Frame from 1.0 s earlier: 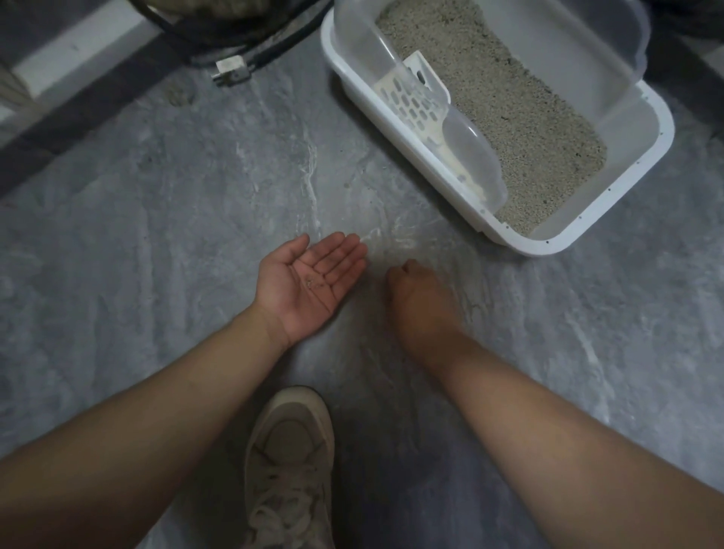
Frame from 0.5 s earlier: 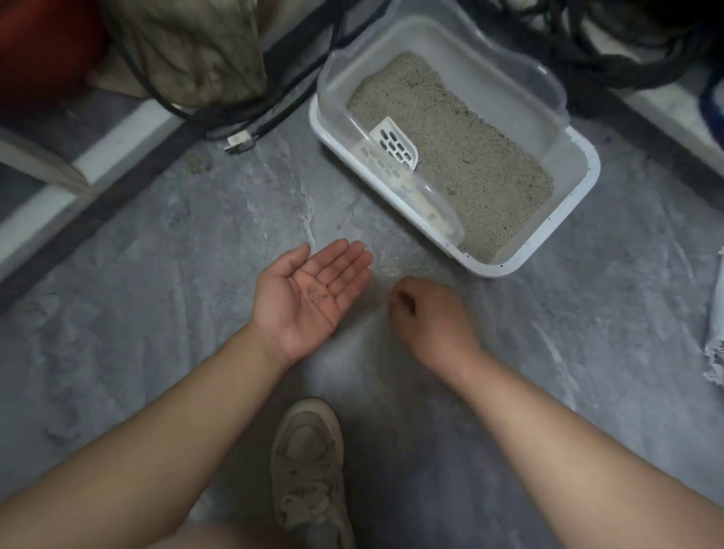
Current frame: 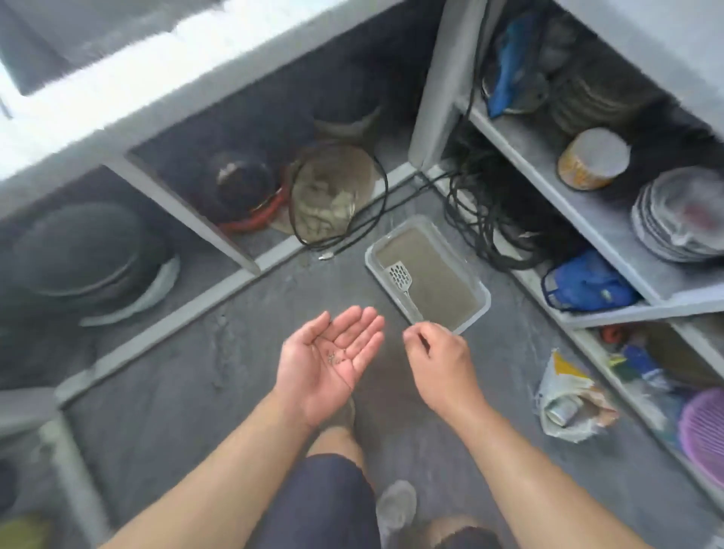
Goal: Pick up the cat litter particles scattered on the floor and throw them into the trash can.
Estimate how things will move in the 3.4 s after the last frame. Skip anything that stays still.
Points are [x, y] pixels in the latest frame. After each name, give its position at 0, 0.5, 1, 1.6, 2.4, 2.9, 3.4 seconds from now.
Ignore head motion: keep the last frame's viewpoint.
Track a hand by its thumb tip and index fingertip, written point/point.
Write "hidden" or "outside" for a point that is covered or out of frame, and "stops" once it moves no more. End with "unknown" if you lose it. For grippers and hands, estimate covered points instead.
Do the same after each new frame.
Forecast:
small bunch of gray cat litter particles: [333, 358] [164, 441] outside hidden outside outside outside
left hand: [338, 318]/[366, 319] [137, 352]/[202, 317] outside unknown
right hand: [409, 334]/[406, 348] [324, 328]/[323, 362] outside unknown

